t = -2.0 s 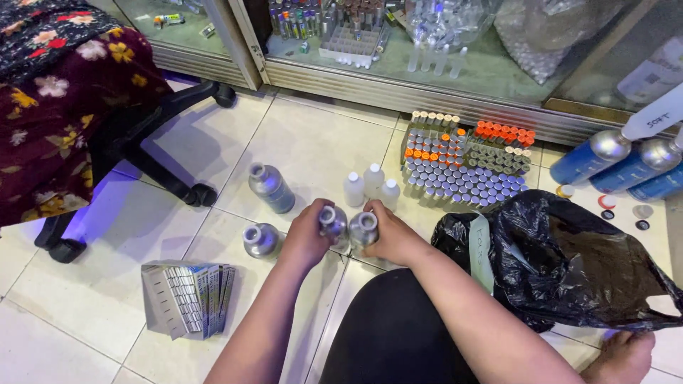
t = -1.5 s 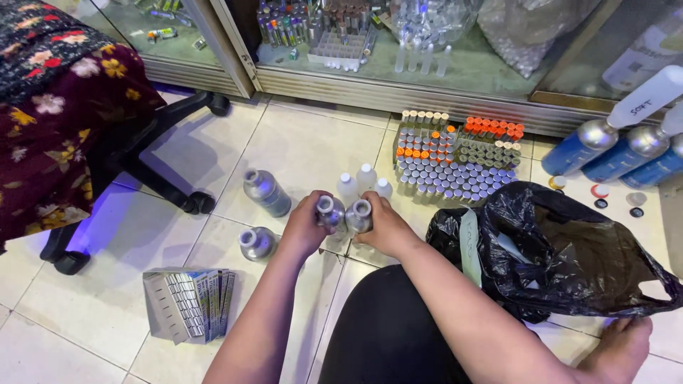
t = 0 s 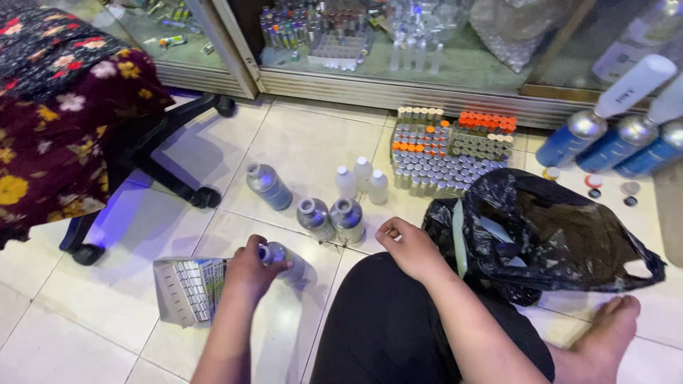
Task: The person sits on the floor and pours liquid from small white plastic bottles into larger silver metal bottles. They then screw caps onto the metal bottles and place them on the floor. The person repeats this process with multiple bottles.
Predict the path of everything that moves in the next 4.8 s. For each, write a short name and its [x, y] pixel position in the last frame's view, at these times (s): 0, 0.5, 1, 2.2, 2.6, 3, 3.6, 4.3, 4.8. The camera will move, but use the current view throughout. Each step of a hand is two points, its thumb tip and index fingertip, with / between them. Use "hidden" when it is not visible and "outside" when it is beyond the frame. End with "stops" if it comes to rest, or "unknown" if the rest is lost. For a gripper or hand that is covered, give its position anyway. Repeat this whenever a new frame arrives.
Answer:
metal bottle with blue label: [269, 187] [271, 190] [244, 249] [249, 301] hidden hidden hidden hidden hidden
left hand: [289, 264]/[265, 245] [261, 177]/[251, 170] [241, 241]/[233, 231] [349, 288]/[345, 266] [604, 370]/[606, 373] outside outside outside outside
right hand: [380, 236]/[381, 233] [412, 271]/[407, 254] [413, 268]/[407, 254] [479, 359]/[464, 324] outside outside outside outside outside

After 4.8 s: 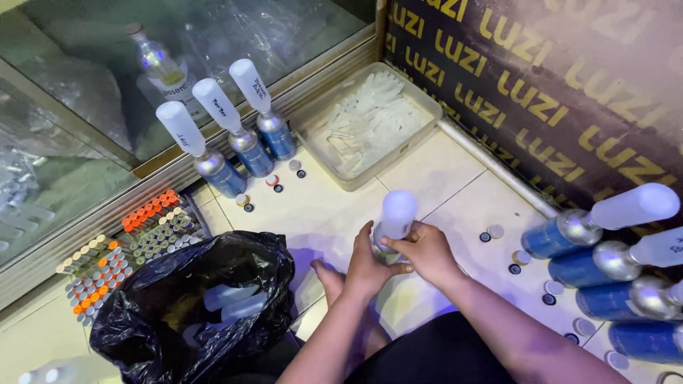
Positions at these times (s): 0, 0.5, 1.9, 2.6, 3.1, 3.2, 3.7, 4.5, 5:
white plastic bottle with handwriting: [397, 214] [397, 226] [435, 211] [436, 214] [439, 214] [435, 214] [437, 216] [430, 218] [429, 207]
left hand: [413, 269]/[371, 224] [401, 264]/[387, 230] [399, 271]/[386, 234] stops
right hand: [384, 239]/[392, 239] [392, 256]/[417, 174] [438, 202]/[469, 182] [436, 202]/[466, 185] [439, 201]/[469, 184] [436, 202]/[470, 185] [441, 201]/[469, 187] [427, 211]/[458, 190] [423, 200]/[454, 175]

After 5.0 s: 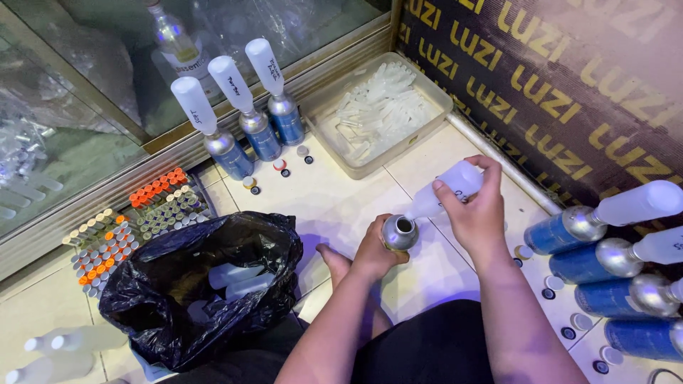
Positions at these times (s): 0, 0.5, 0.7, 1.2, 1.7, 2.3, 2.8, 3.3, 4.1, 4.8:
metal bottle with white and green label: [398, 234] [398, 233] [397, 233] [398, 233] [397, 232] [398, 232] [383, 224] [378, 221] stops
white plastic bottle with handwriting: [447, 190] [454, 196] [454, 199] [426, 198] [416, 198] [436, 196] [477, 179] [447, 201] [403, 205] [403, 205]
left hand: [407, 257]/[397, 220] [407, 257]/[396, 221] [406, 257]/[395, 221] [405, 258]/[394, 220] [406, 259]/[394, 221] [407, 256]/[397, 220] [393, 245]/[381, 211] [391, 241]/[374, 208] [393, 237]/[373, 204] [392, 241]/[377, 210]
right hand: [438, 185]/[471, 162] [447, 192]/[478, 171] [447, 194]/[478, 173] [412, 209]/[438, 176] [398, 211]/[422, 176] [418, 206]/[447, 172] [505, 161]/[473, 175] [469, 206]/[455, 202] [403, 220]/[402, 190] [532, 364]/[505, 321]

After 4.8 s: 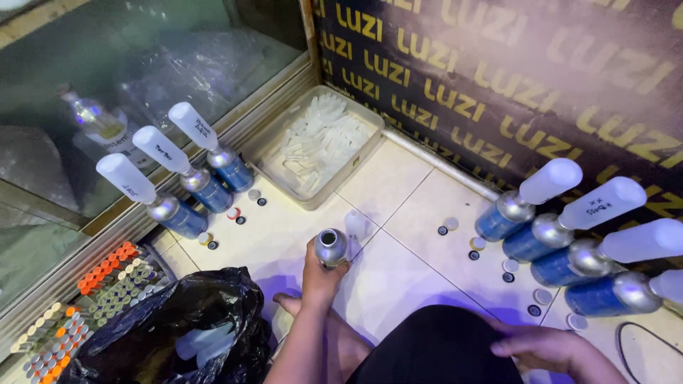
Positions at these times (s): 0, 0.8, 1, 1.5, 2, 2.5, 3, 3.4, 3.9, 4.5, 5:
metal bottle with white and green label: [331, 249] [330, 248] [332, 249] [331, 249] [335, 254] [339, 271] [340, 280] [341, 280] [338, 279] [343, 282] [347, 288]
whitish stopper cap: [451, 223] [450, 220] [433, 220] [368, 222] [324, 243] [342, 246] [340, 258] [342, 256] [347, 259] [343, 261] [358, 266]
left hand: [348, 264]/[328, 237] [349, 264]/[327, 236] [350, 264]/[330, 238] [348, 265]/[327, 235] [349, 271]/[328, 241] [355, 290]/[335, 257] [358, 300]/[334, 262] [356, 303]/[333, 268] [355, 301]/[334, 267] [353, 308]/[338, 267] [354, 320]/[342, 269]
right hand: [496, 352]/[469, 315] [459, 233]/[446, 214] [458, 230]/[445, 220] [367, 236]/[369, 228] [333, 249]/[321, 242] [338, 257]/[351, 243] [340, 274]/[345, 257] [339, 274]/[338, 253] [346, 286]/[324, 229] [334, 298]/[331, 251] [333, 270]/[359, 262]

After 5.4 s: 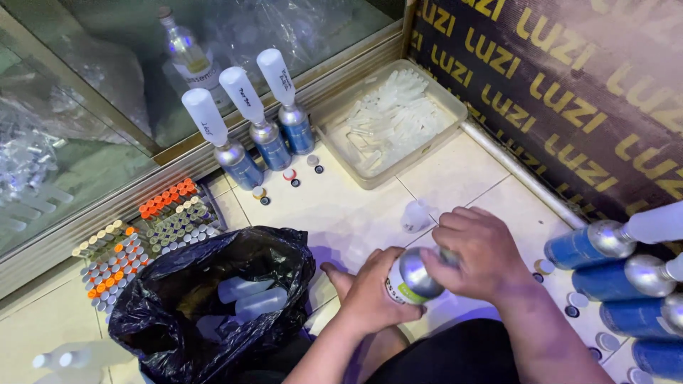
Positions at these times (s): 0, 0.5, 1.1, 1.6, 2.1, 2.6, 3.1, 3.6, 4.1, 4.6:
metal bottle with white and green label: [413, 277] [418, 278] [417, 278] [411, 270] [411, 265] [410, 260] [407, 280] [395, 321] [341, 378] outside
whitish stopper cap: [447, 256] [452, 253] [449, 253] [442, 243] [441, 240] [442, 239] [430, 250] [416, 305] [345, 382] outside
left hand: [418, 314]/[409, 261] [424, 316]/[414, 266] [427, 315]/[413, 266] [427, 303]/[404, 252] [428, 289]/[394, 244] [425, 292]/[393, 246] [442, 332]/[405, 283] outside/[391, 325] outside/[304, 372] outside
right hand: [422, 251]/[448, 255] [429, 246]/[448, 250] [431, 246]/[453, 255] [431, 238]/[446, 247] [432, 235]/[445, 245] [432, 234]/[442, 242] [465, 284]/[499, 210] [492, 328]/[494, 267] outside outside

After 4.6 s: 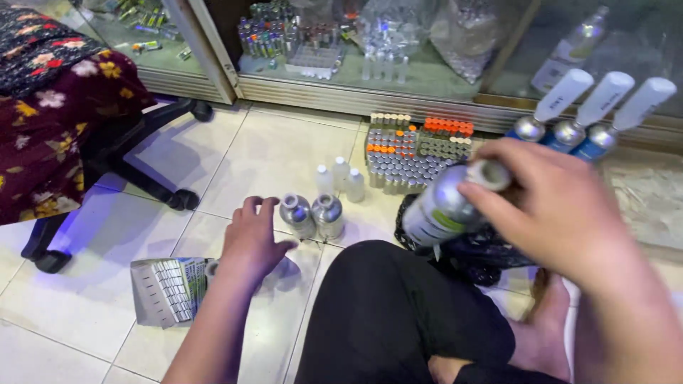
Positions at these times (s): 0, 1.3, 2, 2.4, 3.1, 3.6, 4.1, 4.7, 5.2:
silver metal bottle: [277, 273] [270, 214] [272, 214] [272, 214] [272, 214] hidden hidden hidden hidden
metal bottle with blue label: [212, 271] [212, 271] [253, 266] [251, 262] hidden hidden hidden hidden hidden
metal bottle with white and green label: [446, 207] [357, 216] [357, 216] [357, 216] [357, 216] hidden hidden hidden hidden
white plastic bottle with handwriting: [639, 299] [639, 299] [639, 299] [639, 299] [639, 299] [639, 299] [641, 294] [619, 339] [638, 355]
whitish stopper cap: [490, 174] [358, 201] [358, 201] [358, 201] [358, 201] hidden hidden hidden hidden
left hand: [295, 245]/[277, 202] [253, 216]/[264, 189] [237, 260]/[238, 249] [233, 259]/[235, 244] [569, 313]/[551, 308] [651, 330]/[641, 300] outside/[671, 281] [656, 364]/[652, 335] [679, 383]/outside
right hand: [468, 189]/[475, 163] [377, 242]/[376, 234] [458, 352]/[451, 300] outside outside outside outside outside outside

